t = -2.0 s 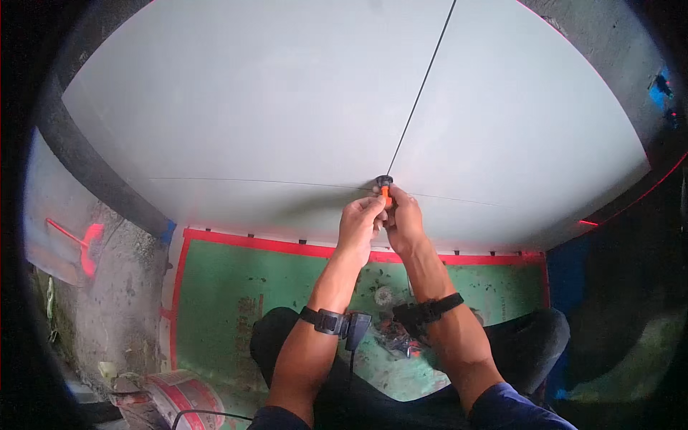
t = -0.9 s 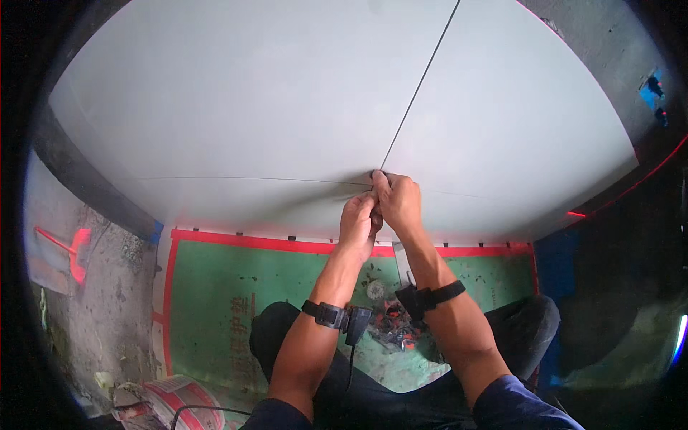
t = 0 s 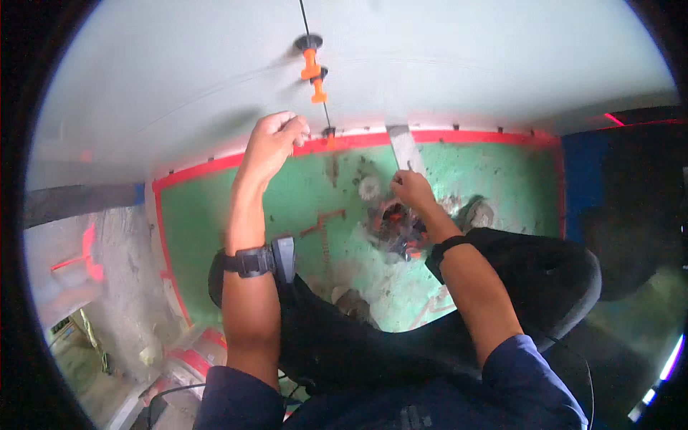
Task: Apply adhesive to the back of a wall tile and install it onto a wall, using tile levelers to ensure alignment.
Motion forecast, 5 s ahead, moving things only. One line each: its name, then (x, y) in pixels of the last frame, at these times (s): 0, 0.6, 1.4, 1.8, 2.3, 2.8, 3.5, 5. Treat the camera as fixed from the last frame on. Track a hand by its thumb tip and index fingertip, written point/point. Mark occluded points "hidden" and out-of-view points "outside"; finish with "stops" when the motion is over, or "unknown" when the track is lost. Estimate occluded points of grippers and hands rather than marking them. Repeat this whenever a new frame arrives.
orange and black tile leveler: hidden hidden (387, 204) (397, 154) (385, 136) (353, 76) (349, 71) (347, 72)
left hand: (302, 122)/(302, 136) (353, 155)/(337, 155) (359, 158)/(345, 153) (387, 149)/(375, 143) (373, 117)/(386, 113) (350, 86)/(366, 86) (348, 75)/(368, 85) (339, 79)/(353, 94)
right hand: (393, 181)/(397, 181) (379, 223)/(383, 214) (379, 229)/(385, 216) (383, 165)/(397, 153) (395, 132)/(394, 137) (362, 84)/(366, 90) (369, 64)/(370, 73) (360, 64)/(363, 90)

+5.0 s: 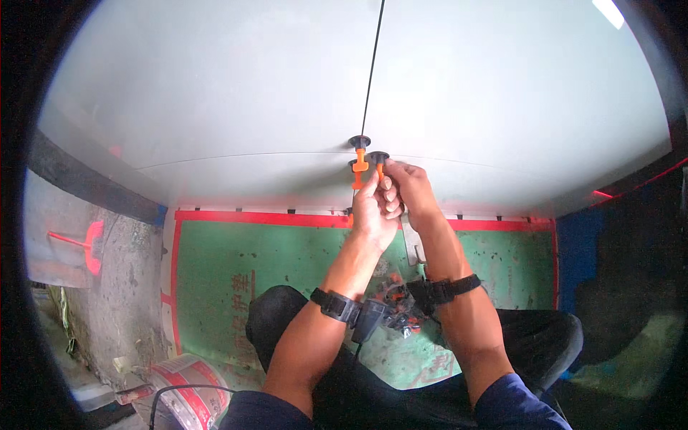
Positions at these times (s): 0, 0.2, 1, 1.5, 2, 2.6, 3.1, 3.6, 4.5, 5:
red leveler wrench: (355, 282) (355, 282) (355, 282) (355, 282) (355, 282) (355, 282) (355, 282) (348, 270) (414, 170) (393, 151)
left hand: (373, 170)/(382, 185) (375, 170)/(382, 184) (373, 169)/(380, 187) (373, 171)/(379, 186) (371, 171)/(382, 185) (386, 173)/(380, 178) (375, 225)/(364, 228) (338, 221)/(332, 231) (386, 184)/(376, 186) (389, 180)/(377, 185)
right hand: (391, 161)/(390, 183) (383, 163)/(391, 179) (388, 165)/(380, 185) (378, 158)/(381, 179) (393, 156)/(374, 176) (408, 195)/(414, 209) (391, 303)/(391, 301) (335, 291)/(334, 287) (435, 162)/(436, 164) (418, 164)/(419, 158)

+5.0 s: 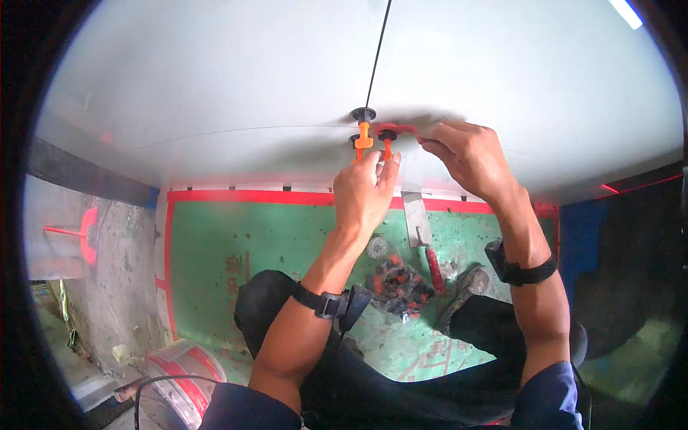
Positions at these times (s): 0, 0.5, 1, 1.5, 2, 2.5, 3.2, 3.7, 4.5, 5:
red leveler wrench: (406, 129) (396, 131) (411, 139) (410, 133) (402, 132) (396, 132) (409, 141) (436, 170) (439, 169) (441, 170)
left hand: (396, 159)/(381, 164) (396, 156)/(382, 164) (398, 155)/(381, 166) (394, 153)/(379, 169) (391, 153)/(380, 166) (391, 153)/(382, 166) (391, 158)/(373, 166) (366, 131)/(305, 98) (363, 131)/(300, 92) (340, 126)/(276, 88)
right hand: (429, 143)/(431, 137) (426, 141)/(426, 134) (433, 158)/(440, 154) (423, 153)/(436, 153) (411, 147)/(417, 159) (405, 150)/(394, 170) (401, 155)/(392, 165) (419, 184)/(404, 179) (417, 189)/(402, 195) (421, 189)/(405, 195)

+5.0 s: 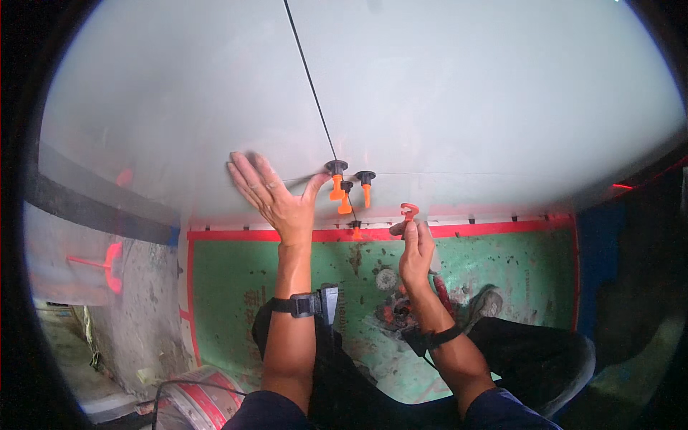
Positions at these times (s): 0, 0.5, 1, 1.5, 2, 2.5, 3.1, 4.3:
red leveler wrench: (409, 213) (481, 184) (628, 170) (651, 199) (568, 253) (558, 258) (551, 266) (547, 260)
left hand: (324, 172)/(254, 150) (320, 174)/(266, 147) (486, 220)/(518, 199) (500, 158)/(545, 157) (549, 171)/(582, 170) (587, 171)/(599, 176) (589, 164)/(597, 168) (535, 173)/(562, 139)
right hand: (413, 222)/(399, 229) (479, 187)/(464, 189) (625, 167)/(615, 159) (646, 201)/(636, 201) (555, 259)/(548, 264) (546, 266)/(540, 270) (540, 273)/(533, 278) (571, 239)/(570, 234)

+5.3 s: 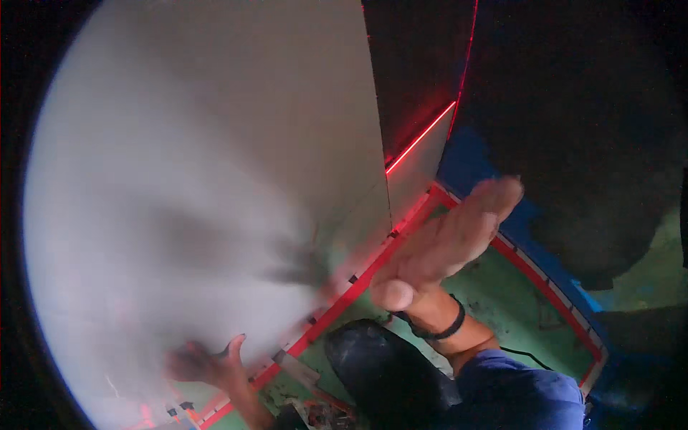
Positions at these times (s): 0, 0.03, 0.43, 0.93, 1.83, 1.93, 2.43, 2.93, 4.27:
left hand: (239, 336)/(183, 343) (239, 335)/(182, 343) (236, 335)/(183, 346) (243, 322)/(186, 332) (226, 344)/(181, 349) (221, 351)/(176, 358) (221, 354)/(176, 359) (184, 353)/(146, 361) (118, 384)/(107, 393)
right hand: (289, 240)/(308, 154) (283, 229)/(305, 148) (267, 216)/(283, 138) (272, 238)/(277, 190) (317, 232)/(344, 186) (296, 248)/(324, 191) (106, 195)/(90, 62) (121, 162)/(114, 42) (291, 213)/(305, 164)

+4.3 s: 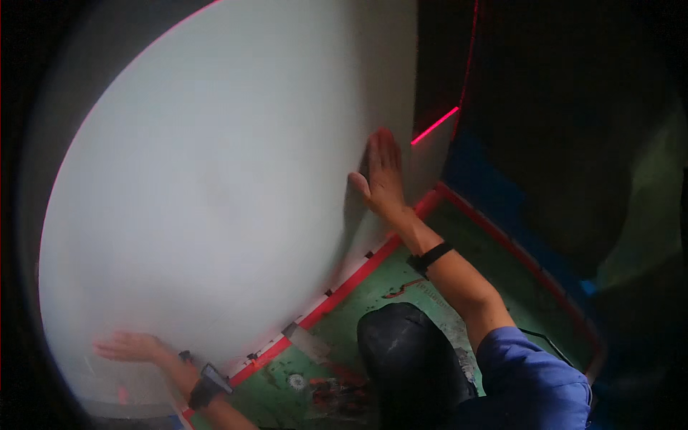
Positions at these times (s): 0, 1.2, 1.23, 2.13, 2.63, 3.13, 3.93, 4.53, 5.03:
left hand: (115, 331)/(96, 340) (256, 280)/(229, 313) (260, 277)/(231, 309) (296, 254)/(268, 230) (284, 260)/(250, 237) (230, 306)/(182, 301) (203, 332)/(163, 322) (186, 345)/(155, 327) (185, 344)/(154, 328)
right hand: (345, 174)/(366, 134) (340, 254)/(333, 224) (340, 259)/(329, 231) (373, 272)/(375, 270) (377, 268)/(378, 267) (278, 248)/(310, 251) (387, 323)/(402, 321) (378, 332)/(391, 328) (383, 344)/(395, 338)

